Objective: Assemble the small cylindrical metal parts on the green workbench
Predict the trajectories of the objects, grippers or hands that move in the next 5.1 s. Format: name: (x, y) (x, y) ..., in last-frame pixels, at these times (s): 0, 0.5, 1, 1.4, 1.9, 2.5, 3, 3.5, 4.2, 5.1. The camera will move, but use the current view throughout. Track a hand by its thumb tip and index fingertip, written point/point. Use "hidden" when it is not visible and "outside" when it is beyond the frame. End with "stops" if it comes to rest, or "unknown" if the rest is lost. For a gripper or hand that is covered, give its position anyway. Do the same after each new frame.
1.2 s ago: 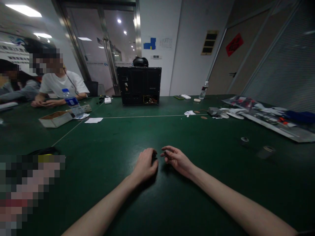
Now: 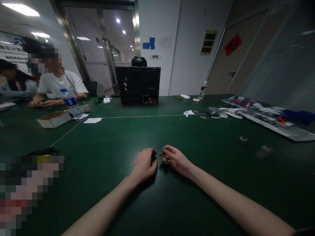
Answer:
dark gray cylindrical part with a shiny rim: (243, 140) (243, 140) (243, 140) (243, 140) (243, 140) (243, 140) (243, 140) hidden hidden (157, 163)
left hand: (156, 161)/(157, 157) (156, 161)/(157, 157) (156, 161)/(157, 157) (157, 161)/(158, 156) (157, 161)/(158, 157) (157, 161)/(158, 159) (157, 161)/(158, 159) (157, 162)/(158, 160) (157, 162)/(158, 161) (148, 149)/(154, 150)
right hand: (165, 151)/(164, 151) (164, 155)/(163, 152) (164, 154)/(162, 151) (172, 142)/(172, 141) (270, 141)/(271, 136) (269, 147)/(270, 145) (268, 147)/(271, 146) (246, 136)/(249, 132) (233, 138)/(230, 133) (157, 167)/(155, 158)

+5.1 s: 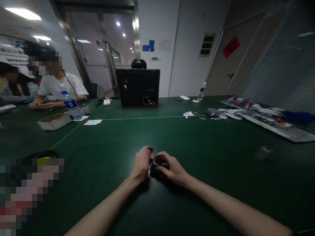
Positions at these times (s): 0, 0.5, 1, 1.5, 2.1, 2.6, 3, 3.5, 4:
dark gray cylindrical part with a shiny rim: (157, 165) (160, 159) stops
left hand: (148, 151)/(154, 152) (155, 154)/(158, 155) (162, 166)/(161, 154) (161, 167)/(162, 152) stops
right hand: (157, 169)/(155, 159) (162, 157)/(160, 151) (164, 155)/(161, 149) (163, 158)/(160, 150) stops

